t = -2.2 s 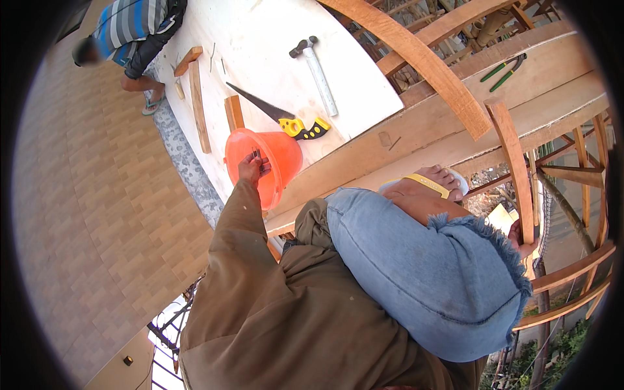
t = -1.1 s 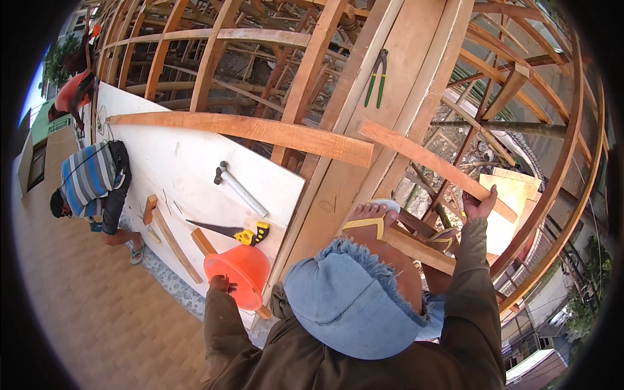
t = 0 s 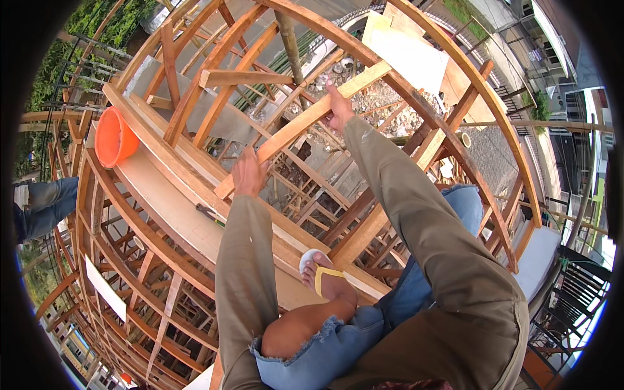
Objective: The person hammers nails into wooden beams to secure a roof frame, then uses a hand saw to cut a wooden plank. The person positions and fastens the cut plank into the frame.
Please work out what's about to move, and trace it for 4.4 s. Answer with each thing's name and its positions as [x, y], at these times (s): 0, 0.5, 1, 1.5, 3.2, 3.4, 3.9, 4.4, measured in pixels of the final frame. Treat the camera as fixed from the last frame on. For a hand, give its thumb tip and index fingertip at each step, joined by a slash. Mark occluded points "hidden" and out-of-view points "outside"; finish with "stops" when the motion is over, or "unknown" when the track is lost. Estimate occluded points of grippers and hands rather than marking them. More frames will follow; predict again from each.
short curved wooden plank: [300, 124] [286, 116] [277, 114] [279, 108] [269, 106] [265, 109] [265, 107] [271, 100]
left hand: [268, 163]/[254, 156] [266, 154]/[252, 148] [260, 146]/[246, 142] [253, 151]/[239, 146] [227, 168]/[215, 166] [228, 166]/[216, 164] [227, 165]/[215, 163] [222, 172]/[211, 168]
right hand: [330, 82]/[327, 93] [314, 66]/[312, 80] [304, 59]/[304, 72] [304, 61]/[301, 76] [300, 55]/[299, 71] [300, 51]/[301, 67] [300, 50]/[301, 66] [292, 62]/[291, 71]

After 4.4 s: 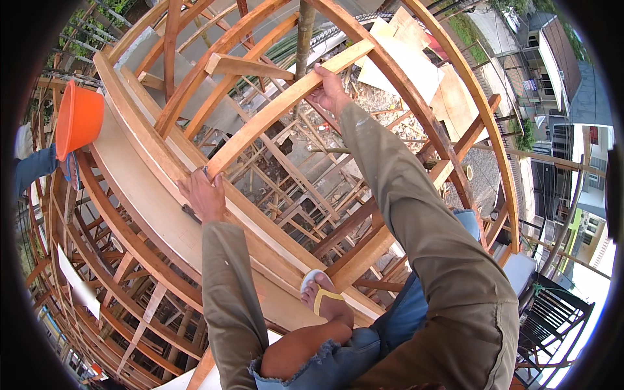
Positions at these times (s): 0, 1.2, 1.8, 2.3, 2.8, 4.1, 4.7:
short curved wooden plank: [285, 101] [284, 105] [283, 107] [277, 101] [277, 103] [284, 106] [313, 86]
small bunch of nails: [206, 174] [210, 174] [207, 177] [196, 175] [198, 175] [207, 175] [236, 183]
left hand: [218, 176]/[205, 171] [222, 178]/[208, 173] [223, 179]/[207, 174] [218, 176]/[203, 176] [218, 176]/[203, 176] [223, 178]/[209, 173] [248, 189]/[228, 184]
right hand: [315, 63]/[310, 72] [320, 71]/[310, 77] [321, 71]/[311, 78] [311, 76]/[311, 78] [308, 78]/[310, 79] [314, 78]/[312, 81] [353, 38]/[345, 38]

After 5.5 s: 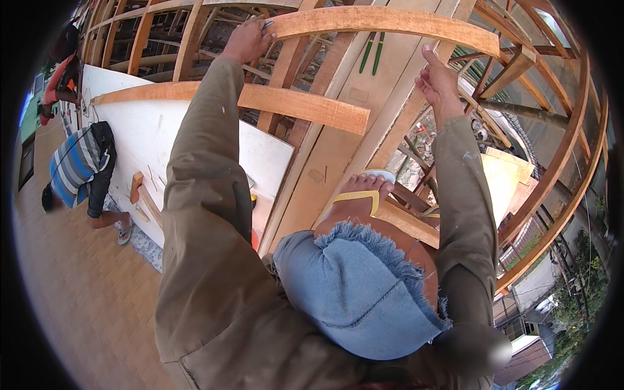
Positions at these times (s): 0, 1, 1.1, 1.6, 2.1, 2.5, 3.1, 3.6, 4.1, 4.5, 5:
short curved wooden plank: [386, 19] [404, 21] stops
hammer with silver handle: hidden [220, 156] [226, 151] [475, 172] [469, 281] [427, 242] [427, 234] [424, 231] [447, 213] [437, 234] [425, 259]
small bunch of nails: [267, 25] hidden hidden [405, 85] hidden hidden hidden hidden hidden hidden hidden
left hand: [277, 33]/[269, 19] [225, 159]/[230, 168] [232, 158]/[236, 167] [423, 111]/[399, 94] [437, 71]/[406, 45] [438, 70]/[407, 46] [439, 65]/[412, 48] [439, 65]/[415, 48] [440, 64]/[416, 47] [438, 62]/[414, 47] [428, 52]/[408, 43]
right hand: [425, 47]/[427, 60] [435, 110]/[440, 106] [401, 113]/[407, 105] [460, 150]/[457, 154] [480, 267]/[473, 271] [429, 233]/[435, 240] [429, 226]/[438, 227] [425, 224]/[429, 225] [445, 211]/[455, 217] [546, 262]/[543, 269] [440, 254]/[429, 251]

